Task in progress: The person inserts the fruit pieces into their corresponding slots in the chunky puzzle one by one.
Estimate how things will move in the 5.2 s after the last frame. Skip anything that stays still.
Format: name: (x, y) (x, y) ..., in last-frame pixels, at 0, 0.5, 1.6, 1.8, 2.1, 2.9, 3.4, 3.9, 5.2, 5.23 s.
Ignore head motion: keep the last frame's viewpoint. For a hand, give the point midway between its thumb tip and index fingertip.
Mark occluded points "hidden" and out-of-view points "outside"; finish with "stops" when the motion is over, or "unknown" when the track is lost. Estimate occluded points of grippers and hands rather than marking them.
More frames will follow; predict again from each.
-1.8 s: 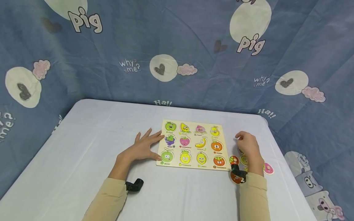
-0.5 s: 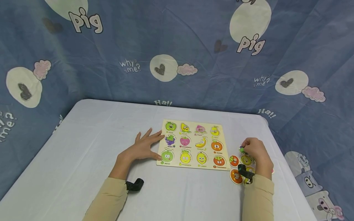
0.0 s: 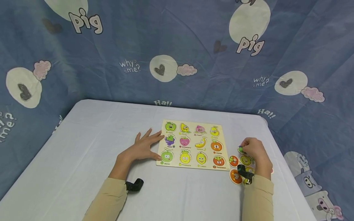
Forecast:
purple grape puzzle piece: (242, 150) (238, 148) (230, 144) (229, 143) (227, 143) (218, 141) (212, 141) (207, 141) (193, 142) (193, 142)
right hand: (236, 149) (232, 148) (226, 144) (225, 143) (223, 142) (214, 141) (208, 140) (203, 141) (190, 141) (190, 141)

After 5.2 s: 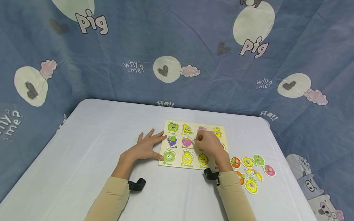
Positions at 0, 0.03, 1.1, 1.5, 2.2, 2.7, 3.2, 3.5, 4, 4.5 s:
purple grape puzzle piece: (195, 142) (195, 142) (185, 143) (182, 143) (176, 142) (172, 142) stops
right hand: (192, 142) (192, 142) (182, 142) (179, 141) (173, 141) (169, 140) (167, 140) stops

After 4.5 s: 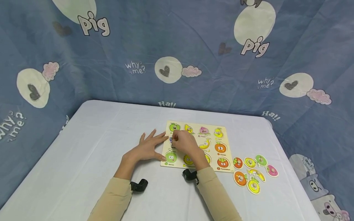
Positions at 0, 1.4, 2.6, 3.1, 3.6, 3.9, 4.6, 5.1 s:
right hand: (168, 141) (179, 140) (194, 144) (203, 146) (210, 146) (215, 147) (224, 149) (226, 152)

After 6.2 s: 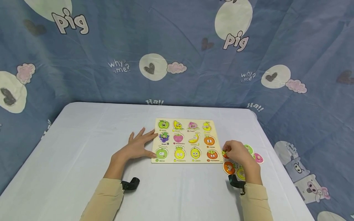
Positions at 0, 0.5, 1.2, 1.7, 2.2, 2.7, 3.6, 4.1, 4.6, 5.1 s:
red-orange persimmon puzzle piece: (226, 154) (226, 154) (222, 153) (217, 154) (213, 154) stops
right hand: (219, 153) (219, 152) (217, 152) (214, 154) (210, 154) (207, 154) (206, 154) (206, 153) (205, 153) (207, 151)

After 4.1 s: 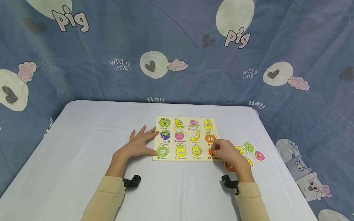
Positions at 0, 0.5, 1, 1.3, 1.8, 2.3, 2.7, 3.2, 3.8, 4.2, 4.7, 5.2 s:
yellow lemon puzzle piece: (240, 149) (240, 149) (240, 149) (240, 149) (240, 149) (240, 149) (240, 149) (237, 149) (236, 148) (235, 147) (230, 146) (226, 146)
right hand: (207, 151) (207, 151) (208, 149) (214, 146) (221, 144) (226, 145) (229, 147) (230, 150) (230, 147) (228, 146) (224, 145) (220, 145)

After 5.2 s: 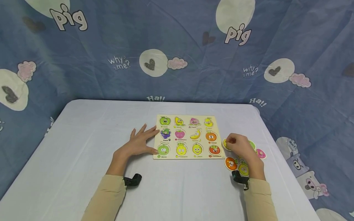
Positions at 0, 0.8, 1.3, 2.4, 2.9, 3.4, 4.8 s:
yellow lemon puzzle piece: (226, 145) (221, 145) (216, 145) (210, 145) (207, 146) (202, 147) (195, 148)
right hand: (220, 143) (215, 144) (211, 144) (206, 145) (203, 147) (198, 149) (190, 149)

